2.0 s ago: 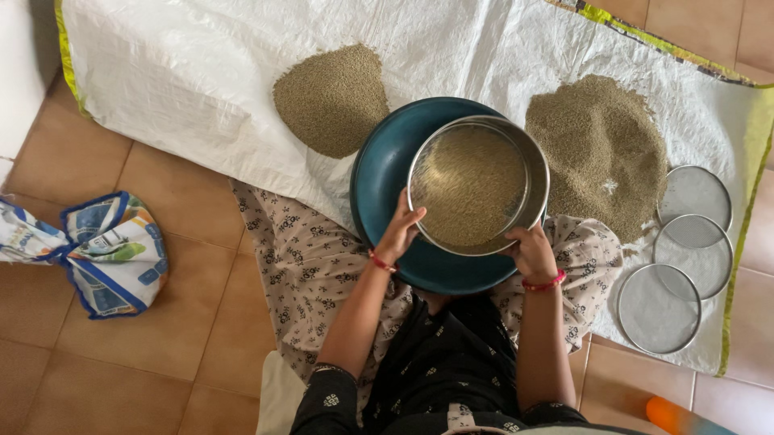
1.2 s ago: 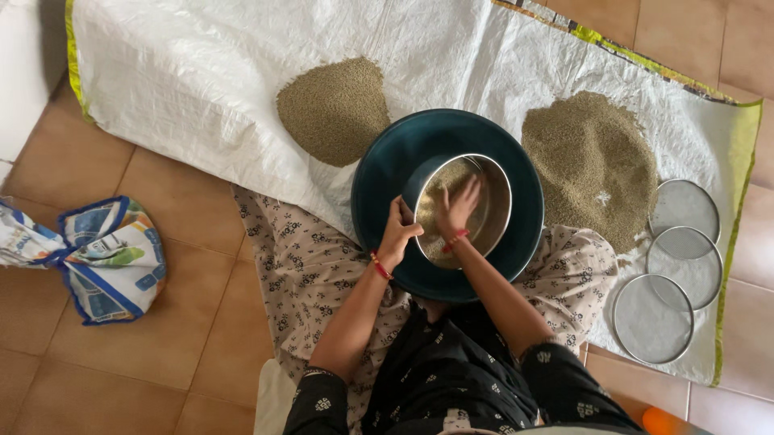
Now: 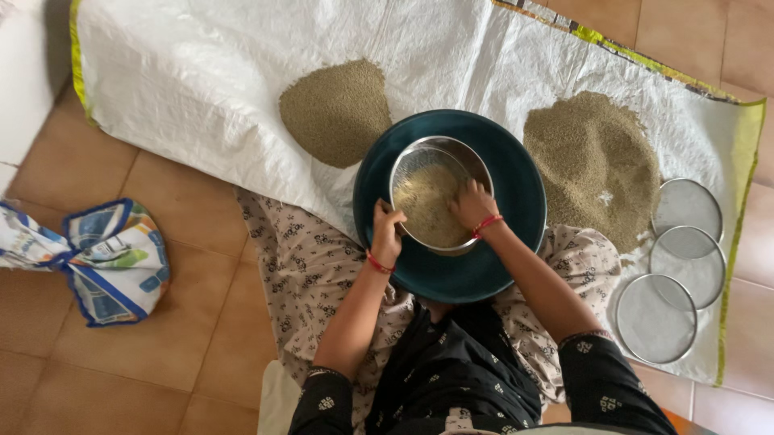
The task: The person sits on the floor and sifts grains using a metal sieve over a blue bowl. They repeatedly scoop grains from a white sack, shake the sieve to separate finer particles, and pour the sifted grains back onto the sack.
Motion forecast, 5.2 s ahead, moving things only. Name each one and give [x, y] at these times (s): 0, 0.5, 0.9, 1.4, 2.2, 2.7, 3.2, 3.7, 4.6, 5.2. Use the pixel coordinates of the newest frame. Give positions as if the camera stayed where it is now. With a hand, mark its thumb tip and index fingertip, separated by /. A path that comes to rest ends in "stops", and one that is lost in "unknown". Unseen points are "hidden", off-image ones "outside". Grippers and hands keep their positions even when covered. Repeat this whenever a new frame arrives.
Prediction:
round metal sieve with grains: [440, 195] [442, 199] [466, 218] [469, 217] [469, 221] [428, 216] [465, 217] [463, 221] [463, 221] [460, 213]
left hand: [402, 216]/[389, 200] [398, 214]/[390, 204] [421, 225]/[414, 203] [421, 225]/[418, 204] [422, 229]/[423, 208] [387, 239]/[387, 210] [419, 232]/[418, 206] [414, 235]/[411, 208] [413, 237]/[410, 210] [409, 228]/[410, 205]
right hand: [445, 202]/[461, 193] [438, 219]/[432, 214] [428, 218]/[420, 216] [434, 208]/[419, 198] [454, 217]/[459, 184] [438, 224]/[441, 211] [432, 263]/[424, 257] [472, 201]/[479, 181] [455, 221]/[438, 200] [493, 237]/[515, 208]

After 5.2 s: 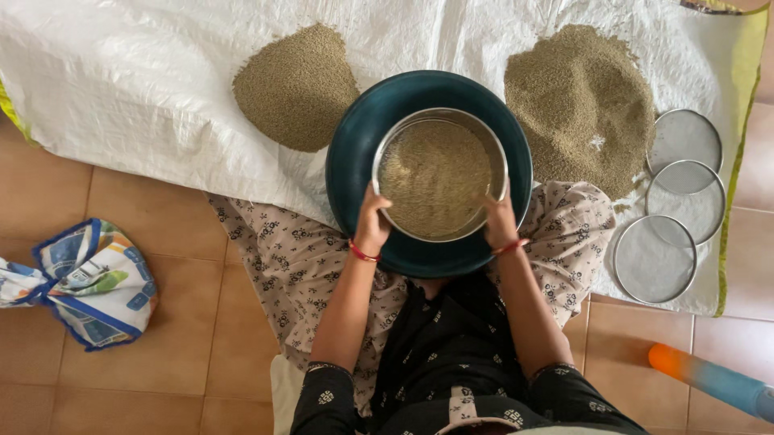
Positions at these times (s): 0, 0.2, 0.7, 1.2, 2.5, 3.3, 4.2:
left hand: [385, 201]/[385, 174] [351, 179]/[368, 169] [343, 182]/[359, 171] [349, 182]/[366, 171] [358, 181]/[378, 174] [358, 190]/[378, 183] [353, 192]/[373, 189]
right hand: [477, 197]/[498, 162] [485, 196]/[502, 151] [485, 195]/[497, 162] [491, 187]/[499, 162] [479, 199]/[481, 161] [488, 196]/[493, 156] [490, 199]/[491, 158]

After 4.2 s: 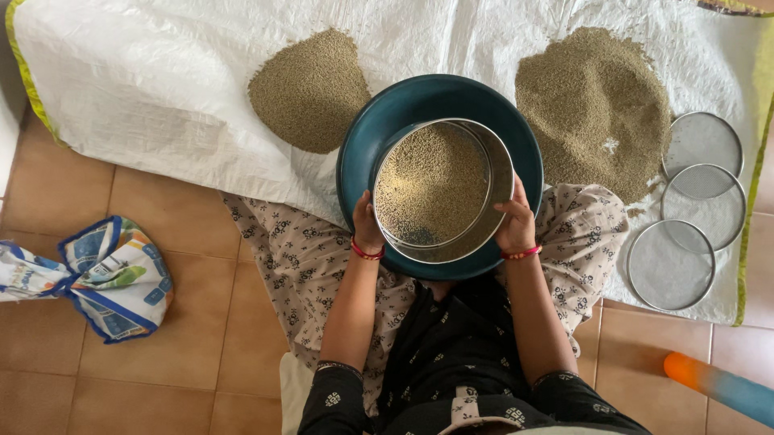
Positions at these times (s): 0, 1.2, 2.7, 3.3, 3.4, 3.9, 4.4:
round metal sieve with grains: [443, 191] [440, 193] [441, 194] [441, 191] [440, 189] [433, 182] [431, 179]
left hand: [365, 195]/[384, 194] [353, 194]/[387, 182] [360, 190]/[376, 187] [359, 186]/[391, 169] [356, 185]/[391, 168] [352, 180]/[381, 157] [362, 181]/[373, 168]
right hand: [500, 206]/[503, 166] [501, 209]/[501, 164] [505, 214]/[504, 164] [502, 211]/[504, 161] [500, 210]/[501, 160] [479, 213]/[493, 164] [474, 206]/[500, 160]

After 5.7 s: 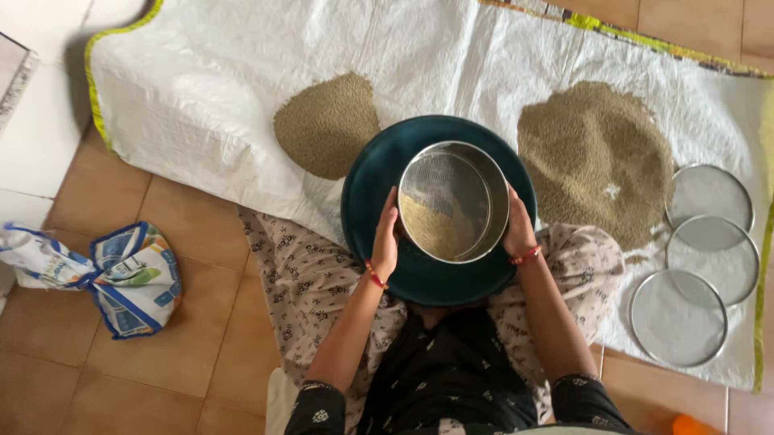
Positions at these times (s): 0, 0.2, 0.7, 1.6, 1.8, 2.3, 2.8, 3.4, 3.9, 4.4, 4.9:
round metal sieve with grains: [453, 202] [419, 201] [402, 174] [400, 155] [438, 153] [406, 147] [387, 154] [437, 153] [405, 148] [416, 163] [424, 166]
left hand: [389, 207]/[391, 187] [363, 190]/[367, 180] [340, 157]/[345, 147] [330, 147]/[338, 132] [367, 162]/[362, 143] [335, 153]/[341, 136] [313, 149]/[324, 128] [356, 162]/[366, 145] [330, 150]/[340, 133] [364, 187]/[353, 163] [369, 189]/[361, 164]
right hand: [514, 193]/[497, 177] [523, 206]/[481, 188] [499, 195]/[469, 167] [498, 166]/[463, 149] [514, 160]/[481, 136] [503, 157]/[464, 144] [503, 166]/[457, 153] [512, 158]/[487, 134] [498, 161]/[463, 147] [468, 167]/[466, 155] [472, 165]/[463, 158]

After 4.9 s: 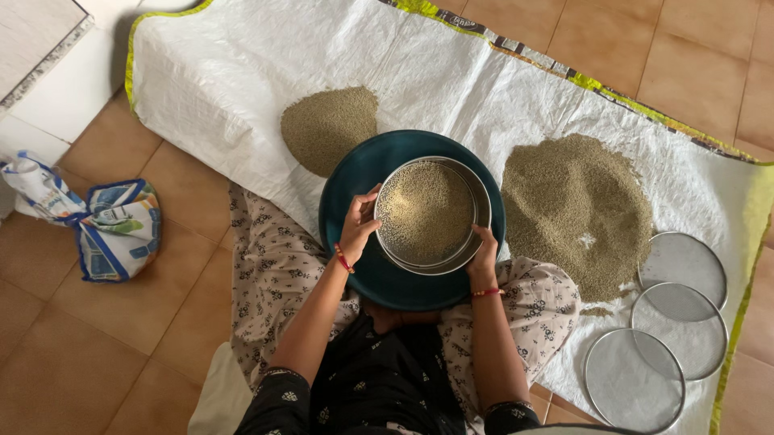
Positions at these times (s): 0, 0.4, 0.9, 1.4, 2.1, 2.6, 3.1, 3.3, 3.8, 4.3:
round metal sieve with grains: [433, 215] [435, 217] [432, 213] [415, 226] stops
left hand: [380, 222]/[377, 198] [384, 223]/[381, 198] [382, 210]/[382, 189] [448, 222]/[434, 187] [451, 242]/[447, 206] [437, 217]/[415, 184] [451, 225]/[438, 190] [452, 229]/[444, 193] [447, 218]/[423, 186] [457, 231]/[452, 199]
right hand: [479, 225]/[472, 218] [481, 225]/[473, 219] [481, 223]/[473, 215] [466, 230]/[461, 220] [459, 234]/[459, 218] stops

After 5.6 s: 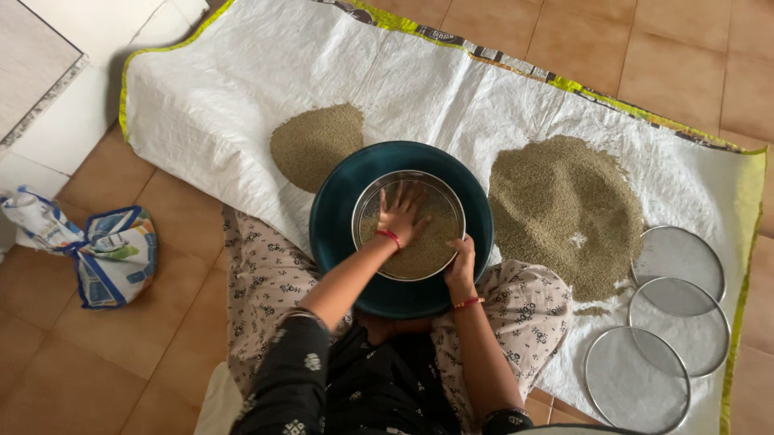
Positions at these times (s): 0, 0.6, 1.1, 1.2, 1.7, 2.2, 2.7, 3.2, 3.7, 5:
left hand: [434, 217]/[427, 187] [438, 233]/[443, 239] [407, 211]/[398, 186] [419, 221]/[410, 189] [420, 276]/[432, 263] [400, 258]/[388, 253] [398, 251]/[392, 246] [417, 272]/[413, 272] [429, 237]/[432, 239] [393, 218]/[391, 205]

